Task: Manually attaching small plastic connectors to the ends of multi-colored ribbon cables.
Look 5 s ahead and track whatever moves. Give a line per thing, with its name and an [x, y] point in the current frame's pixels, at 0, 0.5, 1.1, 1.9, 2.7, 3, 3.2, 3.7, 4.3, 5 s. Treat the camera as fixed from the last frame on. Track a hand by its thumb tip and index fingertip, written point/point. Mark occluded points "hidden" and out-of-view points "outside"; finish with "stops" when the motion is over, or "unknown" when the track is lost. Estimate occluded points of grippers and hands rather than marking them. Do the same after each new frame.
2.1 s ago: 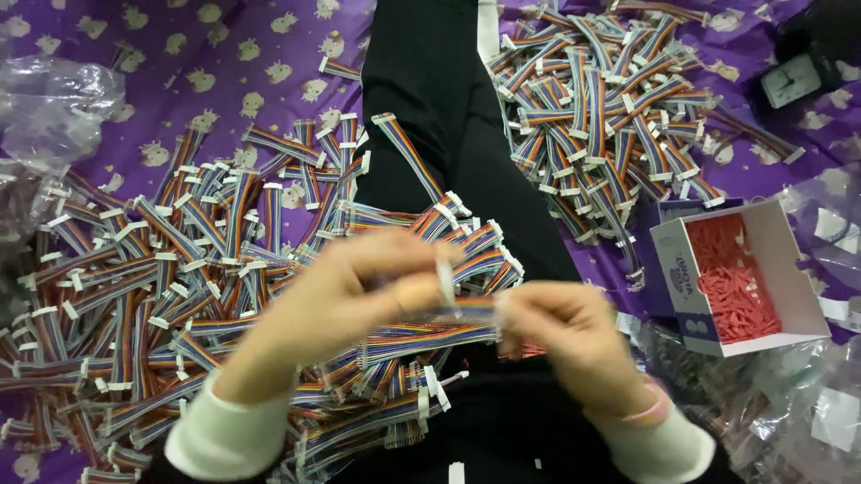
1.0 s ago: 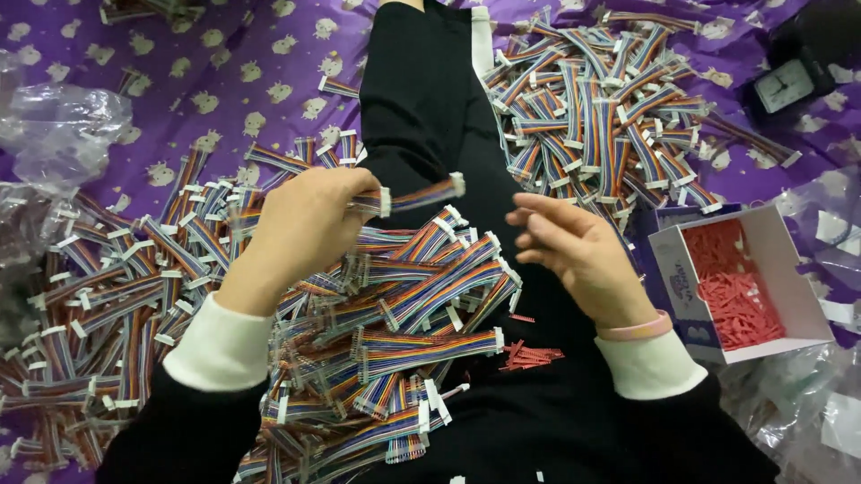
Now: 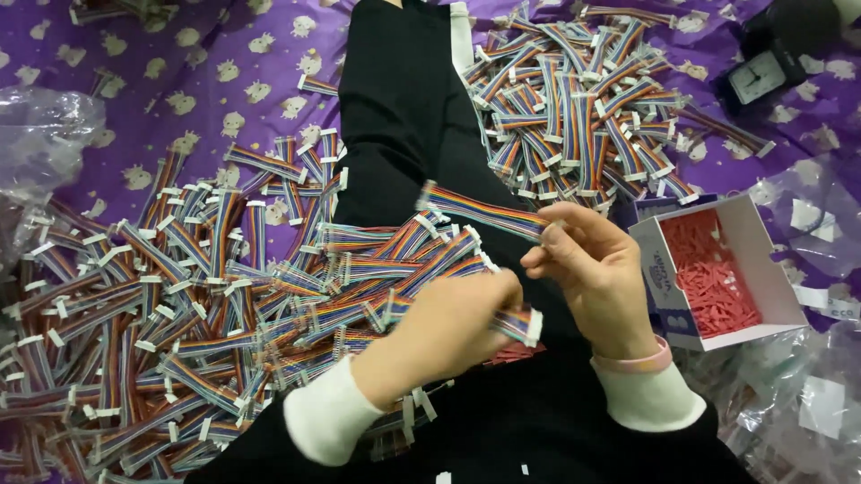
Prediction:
rainbow ribbon cable with thick white connector: [500, 320] [479, 325] [412, 326] [424, 335] [411, 346] [407, 347] [407, 343] [402, 322] [412, 323] [432, 272]
rainbow ribbon cable: [487, 215] [464, 269] [443, 305] [449, 310] [446, 320] [440, 324] [441, 321] [442, 313] [428, 316] hidden
small red plastic clip: hidden [469, 262] [474, 307] [474, 311] [469, 320] [469, 317] [468, 316] [467, 312] hidden hidden
left hand: [510, 331]/[507, 308] [480, 302]/[486, 268] [461, 335]/[463, 283] [444, 328]/[472, 287] [458, 346]/[470, 290] [455, 348]/[464, 297] [454, 343]/[463, 293] [426, 355]/[446, 274] [447, 333]/[467, 303] [425, 279]/[423, 269]
right hand: [551, 233]/[548, 209] [501, 294]/[487, 280] [495, 303]/[472, 273] [487, 312]/[469, 320] [486, 316]/[473, 332] [475, 322]/[461, 344] [475, 317]/[461, 339] [478, 310]/[461, 327] [471, 324]/[454, 327] [491, 249]/[483, 220]

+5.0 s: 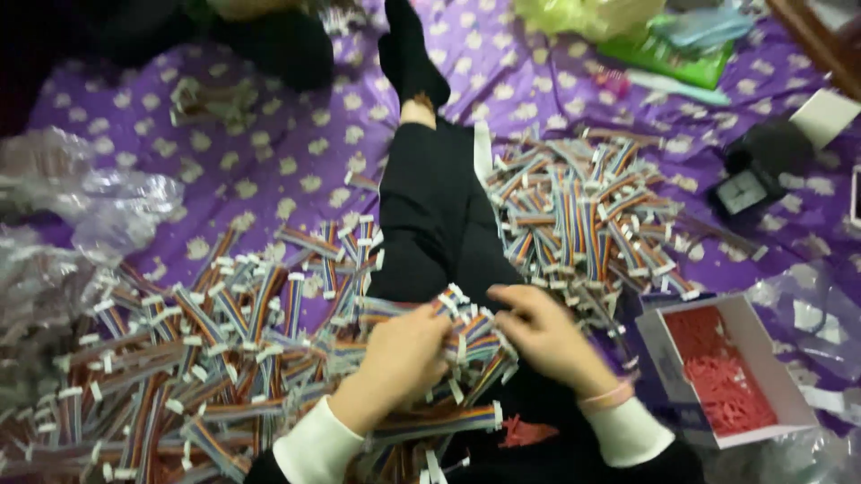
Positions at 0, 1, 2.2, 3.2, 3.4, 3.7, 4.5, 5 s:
rainbow ribbon cable with thick white connector: [447, 344] [511, 415] [507, 356] [439, 371] [437, 373] [403, 368] [431, 391] [447, 397]
rainbow ribbon cable: hidden [444, 341] [456, 277] [461, 345] [460, 347] [447, 344] [465, 350] [465, 349]
small red plastic clip: hidden hidden hidden [480, 342] [476, 343] [451, 340] hidden hidden
left hand: [441, 351]/[439, 341] [514, 415]/[508, 401] [522, 371]/[535, 354] [466, 370]/[485, 320] [462, 369]/[477, 321] [448, 369]/[455, 317] [449, 376]/[459, 353] [446, 376]/[453, 362]
right hand: [502, 323]/[494, 296] [487, 332]/[483, 325] [515, 276]/[506, 271] [492, 358]/[486, 314] [498, 355]/[487, 349] [503, 340]/[485, 342] [505, 336]/[489, 344] [508, 341]/[493, 347]

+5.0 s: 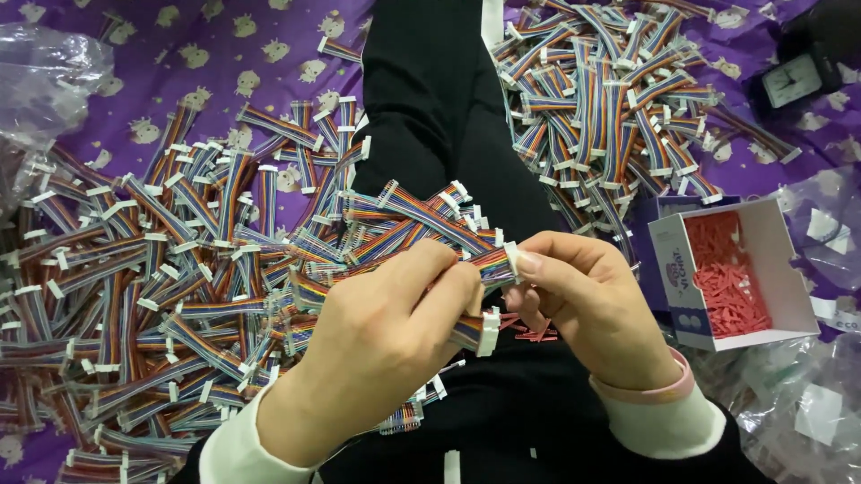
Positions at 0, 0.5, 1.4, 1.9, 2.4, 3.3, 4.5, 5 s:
rainbow ribbon cable with thick white connector: [460, 329] [385, 304] [346, 284] [435, 319] [444, 312] [453, 325] [422, 303] [414, 330]
rainbow ribbon cable: [482, 269] [462, 275] [456, 281] [464, 276] [465, 271] [467, 275] [446, 265] [460, 286]
left hand: [459, 302]/[472, 288] [425, 309]/[429, 282] [413, 295]/[405, 290] [445, 306]/[439, 291] [444, 295]/[437, 282] [444, 306]/[454, 288] [424, 318]/[463, 262] [439, 337]/[498, 271]
right hand: [531, 260]/[511, 266] [533, 252]/[510, 257] [531, 252]/[508, 261] [519, 266]/[499, 272] [512, 270]/[497, 279] [512, 274]/[499, 284] [473, 292]/[463, 274] [492, 280]/[474, 281]

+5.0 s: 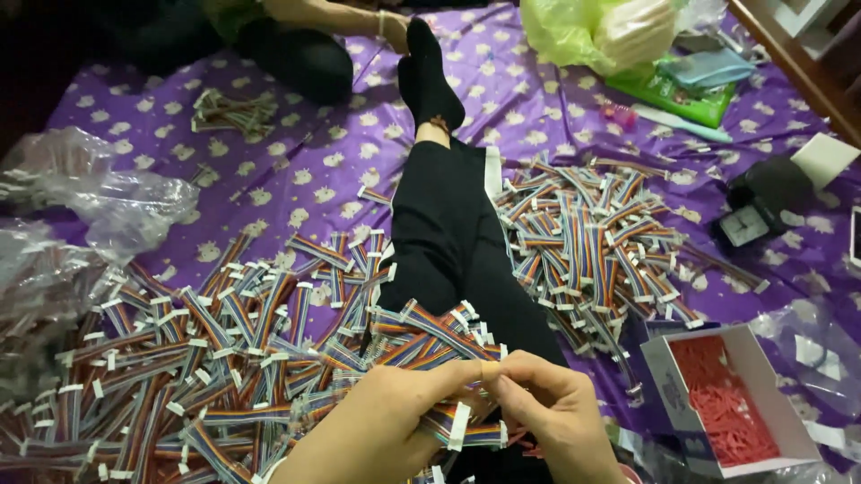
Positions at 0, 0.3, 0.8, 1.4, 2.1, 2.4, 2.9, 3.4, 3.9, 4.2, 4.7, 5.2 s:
rainbow ribbon cable with thick white connector: [436, 421] [439, 417] [432, 395] [440, 403] [427, 414] [433, 409] [435, 422] [435, 434] [436, 433] [429, 426] [428, 431] [433, 431]
rainbow ribbon cable: [471, 389] [472, 388] [467, 385] [470, 383] [463, 399] [465, 390] [467, 398] [469, 409] [466, 411] [458, 409] stops
small red plastic clip: hidden hidden [480, 385] [479, 384] [480, 398] [478, 388] [478, 396] [480, 406] [479, 408] [470, 407] stops
left hand: [455, 429]/[499, 372] [448, 433]/[497, 372] [483, 423]/[485, 375] [460, 413]/[481, 370] [473, 426]/[479, 378] [446, 417]/[478, 367] [474, 421]/[485, 378] [443, 424]/[480, 382] [462, 429]/[483, 385] [473, 437]/[471, 385] [466, 432]/[472, 383] [460, 425]/[476, 377]
right hand: [498, 386]/[483, 387] [502, 382]/[483, 375] [501, 382]/[476, 392] [490, 395]/[475, 403] [493, 401]/[480, 411] [489, 400]/[471, 403] [491, 404]/[475, 414] [489, 412]/[477, 422] [491, 417]/[476, 428] [480, 413]/[464, 426] [477, 415]/[468, 429] [482, 406]/[470, 425]

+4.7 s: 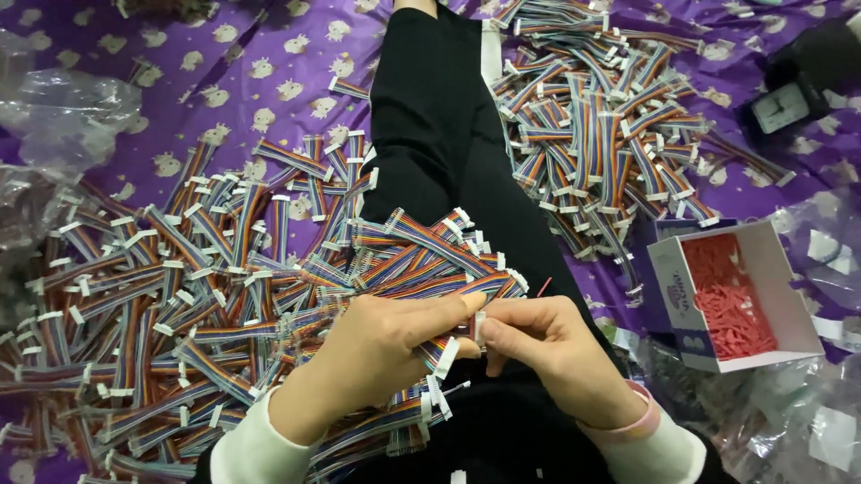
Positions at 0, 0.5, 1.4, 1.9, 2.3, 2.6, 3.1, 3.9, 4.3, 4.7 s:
rainbow ribbon cable with thick white connector: [428, 352] [434, 352] [421, 344] [434, 361] [423, 353] [423, 353] [437, 347] [429, 330] [392, 285] [453, 293]
rainbow ribbon cable: [461, 329] [465, 325] [461, 325] [467, 335] [463, 334] [462, 333] [464, 324] [448, 324] [509, 260] hidden
left hand: [472, 352]/[479, 301] [465, 345]/[484, 294] [472, 350]/[476, 301] [467, 339]/[479, 313] [472, 357]/[481, 310] [470, 356]/[482, 304] [471, 348]/[503, 279] [470, 338]/[483, 315] [413, 300]/[447, 259] [463, 312]/[469, 286]
right hand: [485, 333]/[473, 347] [490, 324]/[476, 342] [494, 322]/[478, 342] [489, 334]/[470, 346] [491, 334]/[472, 342] [490, 332]/[476, 346] [493, 315]/[474, 328] [481, 337]/[461, 332] [590, 268]/[565, 263] [560, 233]/[562, 220]

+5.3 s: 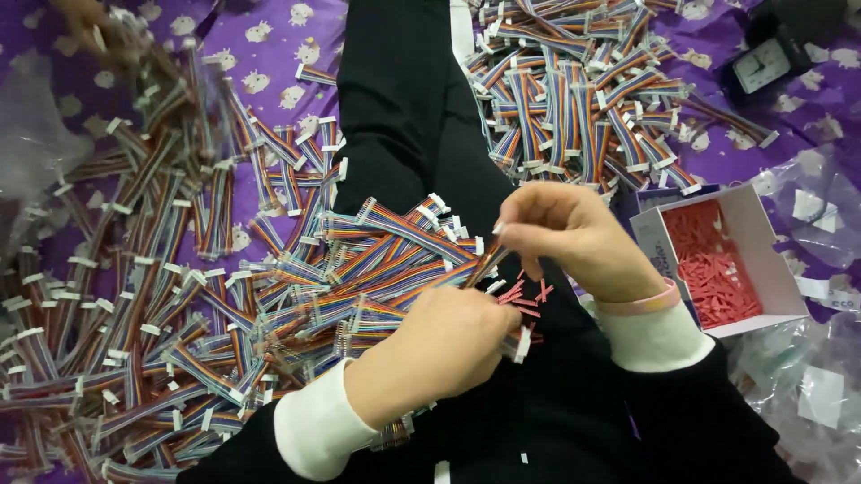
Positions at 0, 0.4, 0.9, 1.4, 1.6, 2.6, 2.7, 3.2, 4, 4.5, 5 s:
rainbow ribbon cable with thick white connector: [506, 340] [544, 279] [479, 251] [483, 298] [432, 297] [408, 303] [411, 308] [410, 318] [405, 328] [409, 331] [406, 342]
rainbow ribbon cable: [479, 269] [520, 214] [506, 202] [494, 260] [469, 269] [443, 280] [445, 283] [447, 295] [443, 302] [444, 305] [443, 309]
small red plastic clip: hidden hidden hidden [503, 223] [473, 230] [458, 281] [459, 283] [461, 291] [457, 297] [458, 302] [453, 305]
left hand: [492, 342]/[494, 338] [536, 270]/[522, 271] [496, 270]/[502, 228] [472, 281]/[499, 223] [471, 294]/[493, 234] [462, 302]/[452, 262] [455, 301]/[458, 265] [446, 310]/[465, 266] [428, 323]/[460, 275] [422, 325]/[459, 279] [437, 331]/[457, 279]
right hand: [505, 240]/[506, 232] [582, 178]/[571, 151] [568, 217]/[560, 190] [513, 243]/[493, 235] [502, 260]/[484, 264] [478, 289]/[465, 294] [475, 289]/[464, 298] [474, 295]/[459, 308] [473, 298]/[462, 319] stops

